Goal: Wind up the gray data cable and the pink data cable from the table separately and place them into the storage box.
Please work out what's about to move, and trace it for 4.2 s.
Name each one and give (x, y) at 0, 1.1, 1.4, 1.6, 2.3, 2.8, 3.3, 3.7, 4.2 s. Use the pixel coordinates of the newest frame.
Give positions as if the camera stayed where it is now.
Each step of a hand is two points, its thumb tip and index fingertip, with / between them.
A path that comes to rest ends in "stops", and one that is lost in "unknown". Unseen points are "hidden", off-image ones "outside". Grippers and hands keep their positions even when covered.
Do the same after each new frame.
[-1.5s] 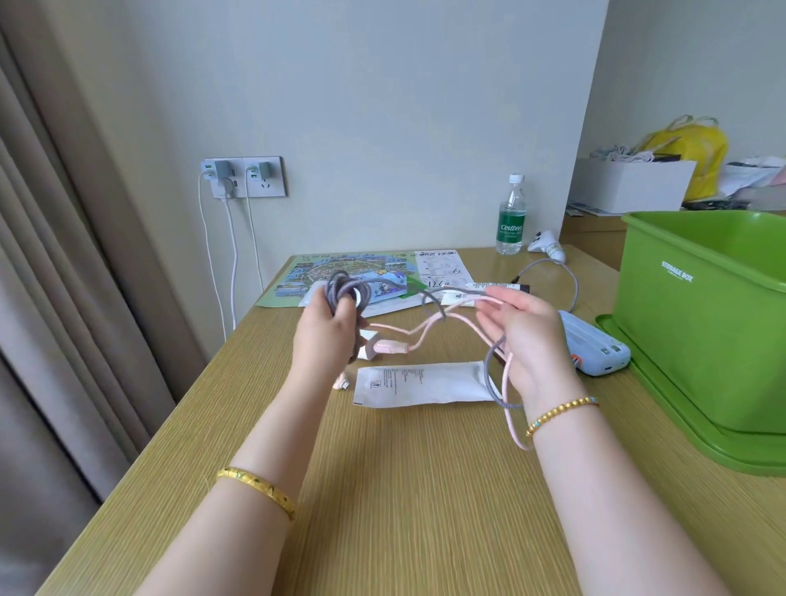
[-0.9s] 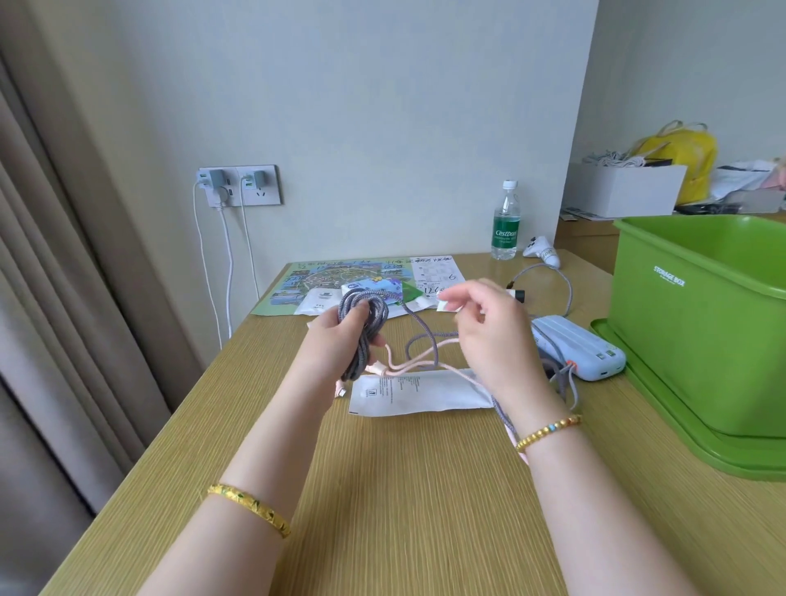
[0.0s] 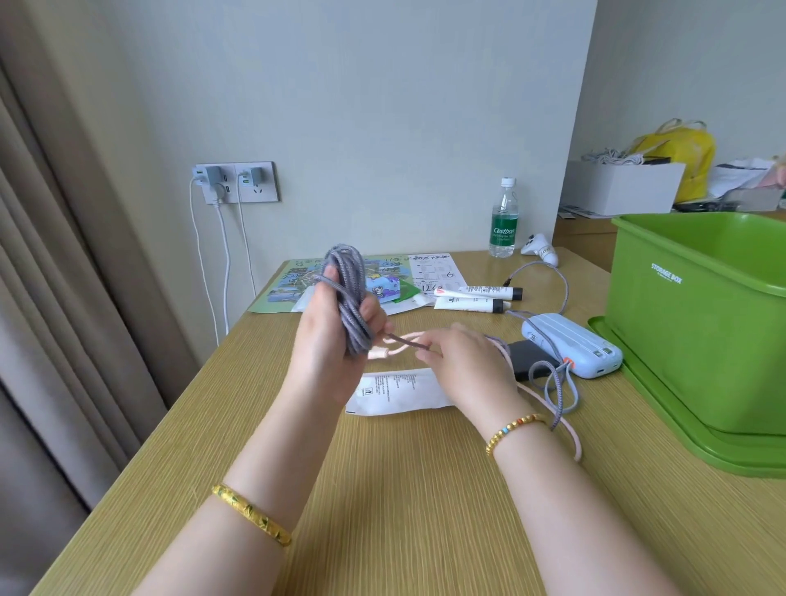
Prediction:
gray braided data cable: (349, 299) (352, 310) (338, 305) (342, 304) (342, 307) (292, 289) (370, 318) (397, 341) (403, 351)
left hand: (333, 265)/(352, 294) (339, 286)/(360, 294) (322, 283)/(339, 297) (332, 282)/(344, 301) (329, 273)/(373, 278) (277, 264)/(287, 271) (378, 290)/(365, 308) (401, 335)/(401, 336) (400, 352)/(411, 360)
right hand: (417, 341)/(413, 342) (435, 358)/(423, 352) (366, 348)/(361, 339) (371, 346)/(367, 354) (399, 322)/(395, 346) (400, 343)/(412, 358) (413, 296)/(394, 310) (412, 296)/(402, 312) (411, 349)/(400, 322)

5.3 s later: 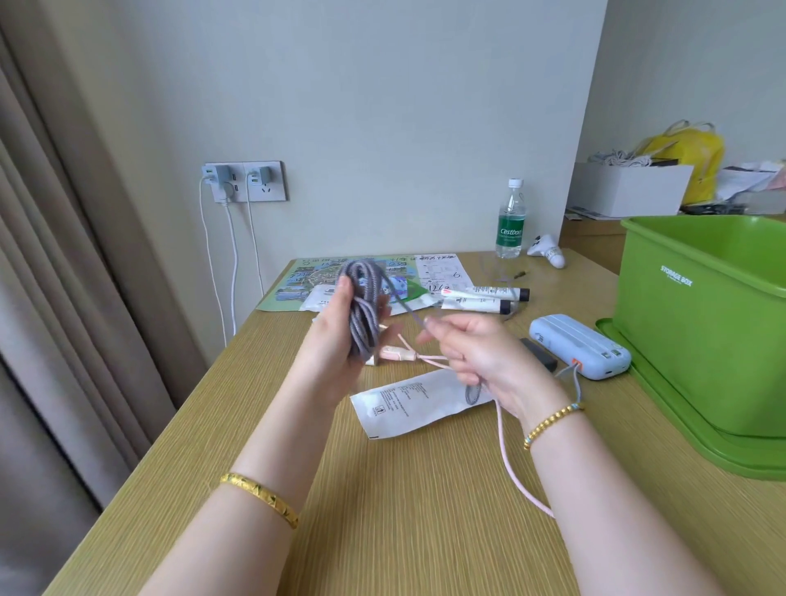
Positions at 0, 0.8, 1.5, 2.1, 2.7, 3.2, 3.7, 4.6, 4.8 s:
gray braided data cable: (364, 305) (332, 295) (415, 342) (357, 299) (310, 288) (368, 315) (425, 369) (375, 303) (351, 289)
left hand: (350, 277)/(384, 286) (308, 269)/(328, 289) (416, 325)/(420, 342) (341, 276)/(381, 278) (283, 269)/(323, 279) (362, 293)/(359, 312) (431, 369)/(427, 364) (350, 275)/(398, 286) (323, 268)/(364, 273)
right hand: (424, 317)/(420, 340) (421, 303)/(434, 333) (452, 297)/(454, 292) (414, 324)/(409, 358) (403, 356)/(417, 362) (442, 311)/(436, 311) (444, 305)/(440, 305) (416, 358)/(422, 378) (438, 353)/(437, 362)

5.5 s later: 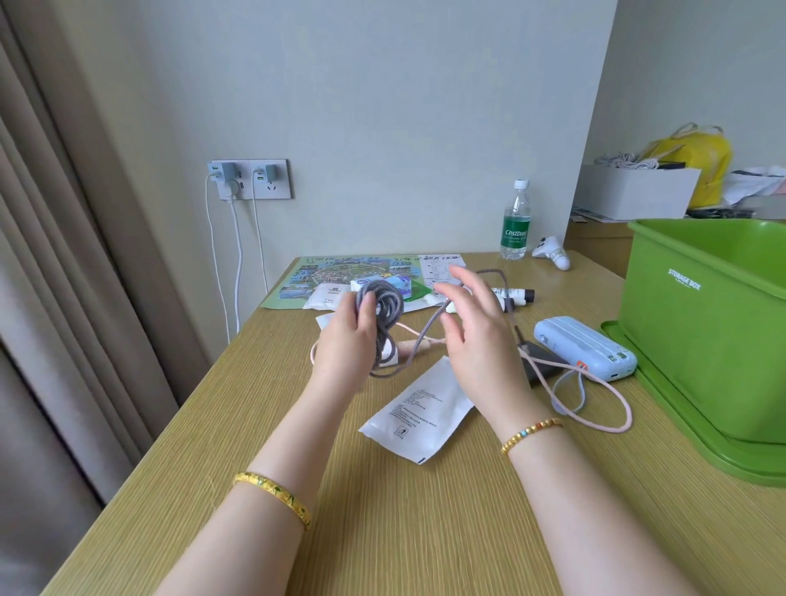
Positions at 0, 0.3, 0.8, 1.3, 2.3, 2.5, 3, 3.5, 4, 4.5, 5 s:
gray braided data cable: (383, 316) (420, 356) (400, 335) (398, 331) (371, 310) (374, 313) (453, 373) (407, 312) (402, 329) (427, 338) (369, 324)
left hand: (367, 291)/(368, 320) (438, 328)/(424, 349) (402, 308)/(415, 340) (400, 293)/(418, 341) (371, 313)/(352, 313) (372, 314)/(353, 299) (446, 357)/(473, 351) (389, 298)/(391, 301) (384, 335)/(394, 332) (442, 358)/(424, 337) (361, 314)/(360, 333)
right hand: (447, 311)/(435, 287) (462, 309)/(447, 286) (459, 294)/(455, 310) (461, 304)/(452, 294) (418, 352)/(404, 364) (414, 341)/(418, 356) (452, 286)/(451, 316) (436, 310)/(419, 296) (423, 329)/(418, 275) (447, 332)/(435, 310) (411, 323)/(395, 333)

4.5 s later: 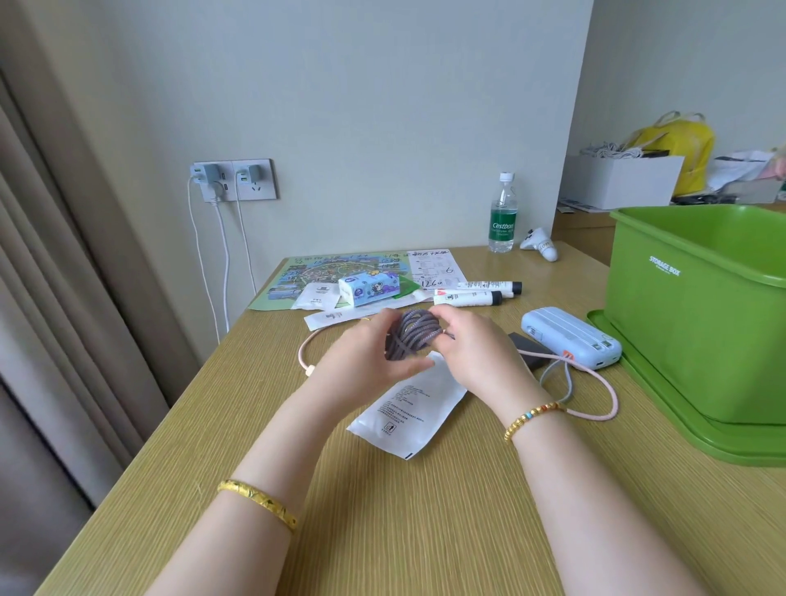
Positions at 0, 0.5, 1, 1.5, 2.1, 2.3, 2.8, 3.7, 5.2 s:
gray braided data cable: (413, 333) (354, 321) (365, 322) (388, 326) (405, 324) (402, 320) (408, 328) (390, 324) (414, 323)
left hand: (427, 352)/(409, 332) (347, 312)/(345, 331) (366, 303)/(369, 314) (390, 310)/(392, 319) (412, 322)/(412, 302) (408, 316)/(402, 292) (412, 324)/(401, 308) (379, 306)/(417, 320) (398, 311)/(414, 314)
right hand: (432, 326)/(420, 305) (395, 319)/(378, 329) (418, 300)/(400, 302) (406, 318)/(408, 339) (417, 315)/(425, 344) (424, 307)/(436, 310) (421, 306)/(430, 295) (416, 312)/(412, 291) (451, 293)/(434, 304)

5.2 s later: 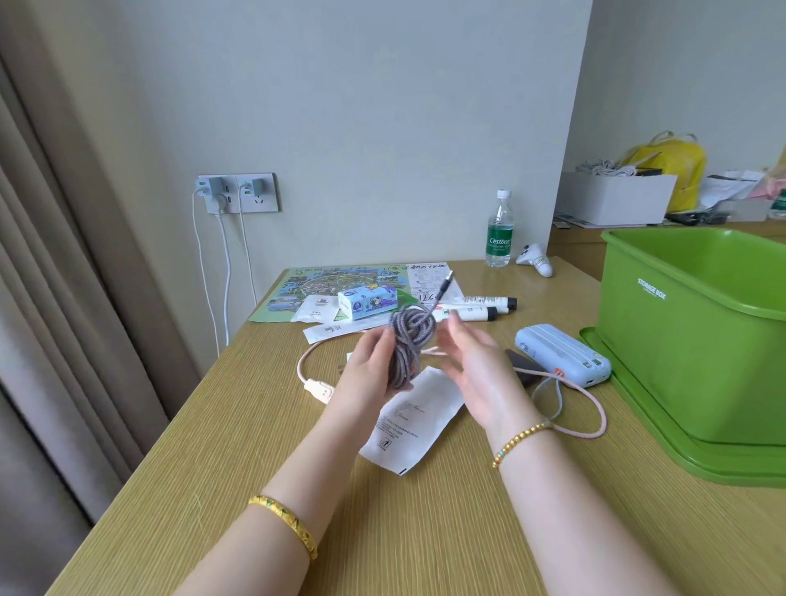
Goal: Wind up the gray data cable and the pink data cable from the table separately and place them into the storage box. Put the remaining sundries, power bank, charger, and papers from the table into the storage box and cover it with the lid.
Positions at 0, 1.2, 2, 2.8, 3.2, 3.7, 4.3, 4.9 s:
large white printed sachet: (414, 421) (426, 427) (435, 367) (534, 233) (734, 267) (732, 301) stops
flat black box: (526, 367) (526, 367) (502, 371) (665, 154) outside hidden hidden hidden
white tube with black cap: (468, 313) (468, 313) (468, 313) (468, 313) (468, 313) (468, 313) (468, 313) (462, 332)
thin white stick with red tip: (461, 306) (461, 306) (461, 306) (461, 306) (461, 306) hidden hidden (471, 326)
left hand: (393, 330)/(409, 333) (466, 355)/(464, 349) (410, 369)/(423, 368) (501, 238)/(498, 217) (747, 231)/(714, 237) (543, 280)/(535, 270) (442, 323)/(447, 299) (446, 331)/(455, 324)
right hand: (445, 313)/(429, 322) (683, 236)/(678, 234) (518, 365)/(513, 355) (628, 179)/(646, 177) (770, 251)/outside (657, 209)/(628, 199) (504, 313)/(492, 290) (492, 328)/(481, 329)

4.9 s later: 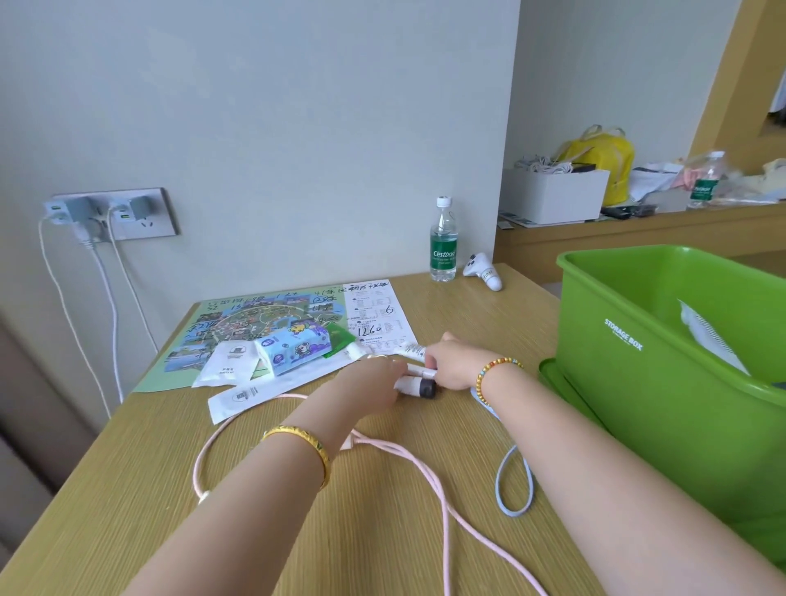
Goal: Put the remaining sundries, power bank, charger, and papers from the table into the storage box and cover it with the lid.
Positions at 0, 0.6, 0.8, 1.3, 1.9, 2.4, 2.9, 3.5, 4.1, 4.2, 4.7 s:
white tube with black cap: (409, 386) (436, 322) (571, 285) (746, 362) (746, 362) hidden hidden hidden hidden hidden hidden
white tube with black cap: (411, 351) (411, 351) (411, 351) (411, 351) (411, 351) (400, 361) (403, 370) (638, 236) (712, 296) (725, 306) outside
thin white stick with red tip: (420, 370) (510, 271) (694, 227) hidden hidden hidden hidden hidden hidden hidden hidden
blue cartoon tissue pack: (293, 348) (293, 348) (293, 348) (293, 348) (293, 348) (301, 343) (315, 347) (561, 244) (754, 342) (733, 341) (733, 341)
left hand: (391, 383)/(401, 368) (438, 316)/(447, 293) (573, 276)/(563, 253) (752, 311)/(750, 274) (334, 375)/(332, 343) (310, 361)/(290, 332) (324, 358)/(291, 335) (547, 254)/(526, 266) (759, 296)/(709, 338) (727, 292)/(715, 321) (320, 376)/(332, 356)
right hand: (443, 371)/(431, 370) (532, 264)/(524, 270) (720, 218)/(698, 219) outside (432, 367)/(422, 347) (410, 382)/(414, 345) (427, 388)/(414, 362) (636, 255)/(618, 234) outside/(750, 292) (754, 254)/(710, 257) (424, 374)/(401, 353)

